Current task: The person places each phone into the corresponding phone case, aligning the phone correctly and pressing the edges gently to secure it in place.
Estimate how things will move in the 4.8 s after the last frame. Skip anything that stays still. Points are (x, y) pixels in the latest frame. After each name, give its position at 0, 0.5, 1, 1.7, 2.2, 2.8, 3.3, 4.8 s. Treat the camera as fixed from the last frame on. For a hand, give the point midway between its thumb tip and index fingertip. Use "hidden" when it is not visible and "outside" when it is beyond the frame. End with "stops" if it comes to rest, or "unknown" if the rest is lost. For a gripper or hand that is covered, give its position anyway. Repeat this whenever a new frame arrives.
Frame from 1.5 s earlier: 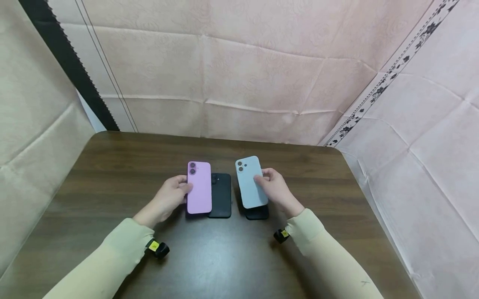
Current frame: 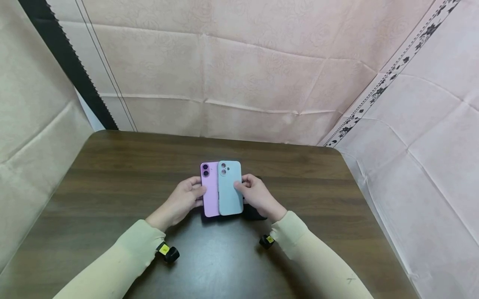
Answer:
light blue phone case: (230, 188) (225, 190) (222, 192) (219, 193) (215, 193) (214, 198) (216, 198) (213, 205)
right hand: (234, 183) (229, 185) (227, 185) (225, 186) stops

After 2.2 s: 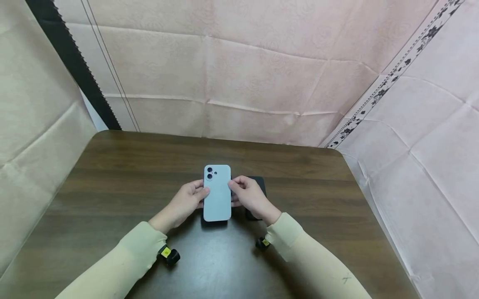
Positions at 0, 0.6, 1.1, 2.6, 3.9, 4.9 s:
light blue phone case: (217, 193) (216, 198) (217, 198) (214, 205) stops

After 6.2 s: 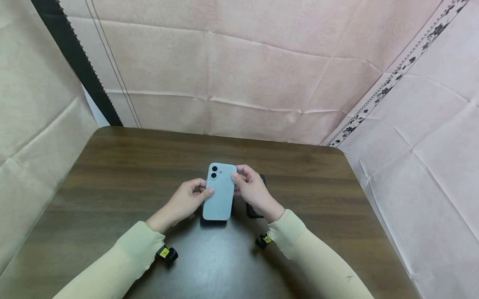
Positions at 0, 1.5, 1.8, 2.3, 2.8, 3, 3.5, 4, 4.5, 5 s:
light blue phone case: (219, 192) (219, 177) (218, 177) (221, 172) (222, 172) (222, 172) (221, 172) (213, 174) (208, 171) (212, 176)
left hand: (211, 191) (212, 187) (210, 187) (211, 190) (210, 192) (210, 193) (210, 190) (204, 179) (201, 177) (203, 180)
right hand: (229, 173) (223, 180) (223, 180) (226, 176) (227, 176) (226, 176) (226, 176) (219, 181) (216, 187) (219, 181)

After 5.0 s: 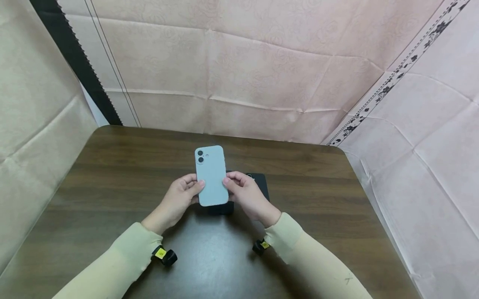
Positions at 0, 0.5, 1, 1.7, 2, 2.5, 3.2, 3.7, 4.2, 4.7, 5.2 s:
light blue phone case: (212, 175) (214, 181) (218, 189) (218, 195) (216, 197) (205, 183) (199, 184) (184, 186) (180, 189) stops
left hand: (203, 180) (206, 185) (211, 192) (211, 198) (209, 198) (197, 186) (188, 183) (174, 187) (169, 191) stops
right hand: (219, 180) (222, 181) (228, 173) (229, 171) (225, 172) (215, 184) (209, 182) (195, 178) (189, 184) (186, 190) (186, 188)

